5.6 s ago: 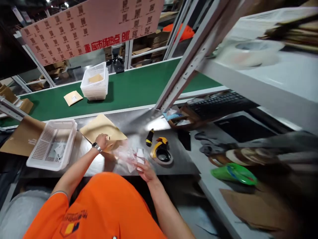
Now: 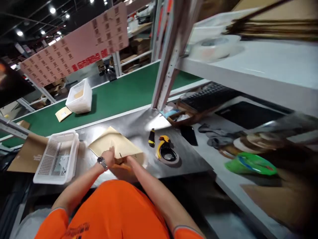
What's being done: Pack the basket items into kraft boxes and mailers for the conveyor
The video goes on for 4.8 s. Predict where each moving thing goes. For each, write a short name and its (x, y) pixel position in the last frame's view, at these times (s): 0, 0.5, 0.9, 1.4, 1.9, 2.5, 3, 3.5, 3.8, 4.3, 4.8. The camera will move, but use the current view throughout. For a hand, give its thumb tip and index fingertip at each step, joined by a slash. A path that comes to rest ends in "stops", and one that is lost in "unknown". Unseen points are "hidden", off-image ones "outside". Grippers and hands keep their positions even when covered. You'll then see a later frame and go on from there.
kraft padded mailer: (114, 147) (118, 155) (114, 156) (110, 153) (107, 153) (106, 152) (104, 151) (102, 149) (104, 152) (107, 156) (106, 157)
white adhesive liner strip: hidden hidden hidden (137, 155) (135, 151) (192, 159) hidden hidden hidden hidden hidden
left hand: (112, 159)/(114, 149) (121, 169)/(117, 151) (117, 155)/(114, 146) (123, 155)/(119, 144) (129, 155)/(127, 143) (125, 159)/(125, 142) unknown

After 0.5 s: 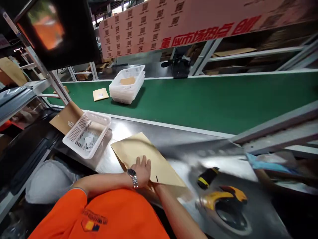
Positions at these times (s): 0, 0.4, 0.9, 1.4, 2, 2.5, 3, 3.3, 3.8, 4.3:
kraft padded mailer: (147, 163) (141, 161) (135, 154) (131, 152) (131, 151) (130, 149) (129, 147) (129, 150) (130, 155) (129, 155)
white adhesive liner strip: hidden hidden (173, 178) (173, 172) outside hidden hidden hidden hidden hidden
left hand: (147, 181)/(151, 160) (150, 166)/(149, 153) (154, 168)/(153, 154) (160, 171)/(164, 157) (154, 172)/(163, 156) unknown

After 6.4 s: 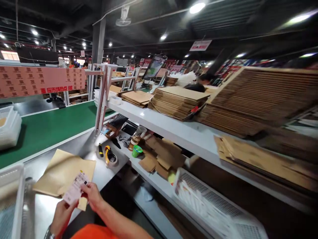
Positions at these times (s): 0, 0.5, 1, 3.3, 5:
kraft padded mailer: (65, 175) (65, 175) (65, 175) (65, 175) (72, 180)
printed shipping label: (76, 188) (99, 182) (112, 185) (119, 176) (83, 186)
left hand: (80, 198)/(76, 201) (106, 187)/(104, 187) (119, 189)/(116, 190) (113, 187)/(114, 187) (88, 190)/(87, 183)
right hand: (80, 185)/(79, 190) (109, 180)/(105, 185) (128, 187)/(124, 192) (129, 184)/(127, 185) (87, 178)/(86, 176)

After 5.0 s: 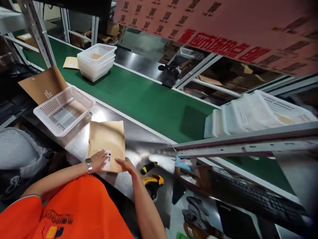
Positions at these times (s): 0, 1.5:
kraft padded mailer: (106, 144) (133, 86)
white perforated plastic basket: (65, 110) (65, 100)
left hand: (107, 165)/(111, 161) (59, 117)/(55, 110)
right hand: (115, 159)/(116, 157) (108, 169)/(109, 168)

